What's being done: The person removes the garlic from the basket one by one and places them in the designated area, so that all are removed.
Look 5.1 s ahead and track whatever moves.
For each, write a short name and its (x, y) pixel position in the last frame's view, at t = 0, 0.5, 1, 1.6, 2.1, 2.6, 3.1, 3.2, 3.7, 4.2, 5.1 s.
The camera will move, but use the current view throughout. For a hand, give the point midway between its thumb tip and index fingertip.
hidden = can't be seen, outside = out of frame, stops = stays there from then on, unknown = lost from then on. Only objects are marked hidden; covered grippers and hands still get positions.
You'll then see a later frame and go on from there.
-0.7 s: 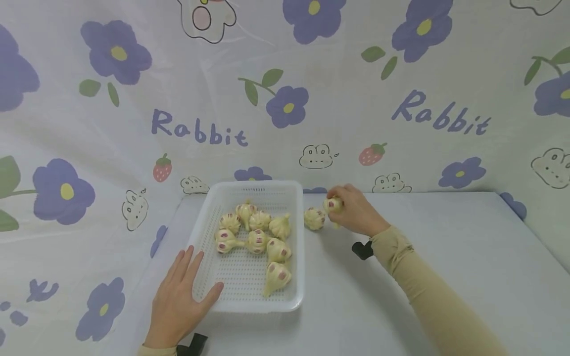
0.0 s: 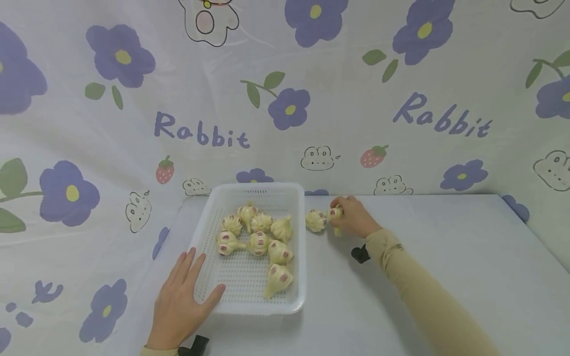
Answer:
right hand: (332, 212) (331, 212) (329, 213) (328, 212) (325, 206) (314, 202) (297, 211) (294, 213) (282, 232) (272, 252) (271, 268)

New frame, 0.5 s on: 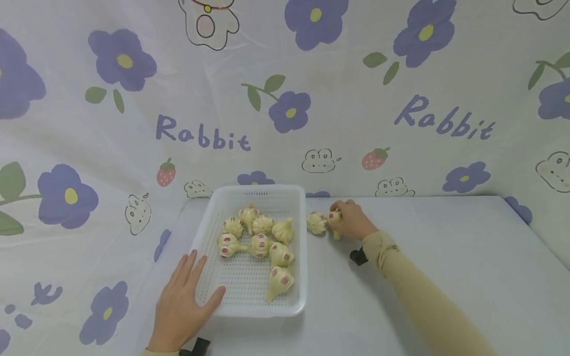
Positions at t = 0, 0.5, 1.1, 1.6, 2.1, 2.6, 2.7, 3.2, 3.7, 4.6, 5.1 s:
right hand: (332, 214) (330, 215) (329, 214) (326, 208) (315, 205) (297, 214) (294, 216) (282, 234) (272, 254) (272, 270) (273, 274)

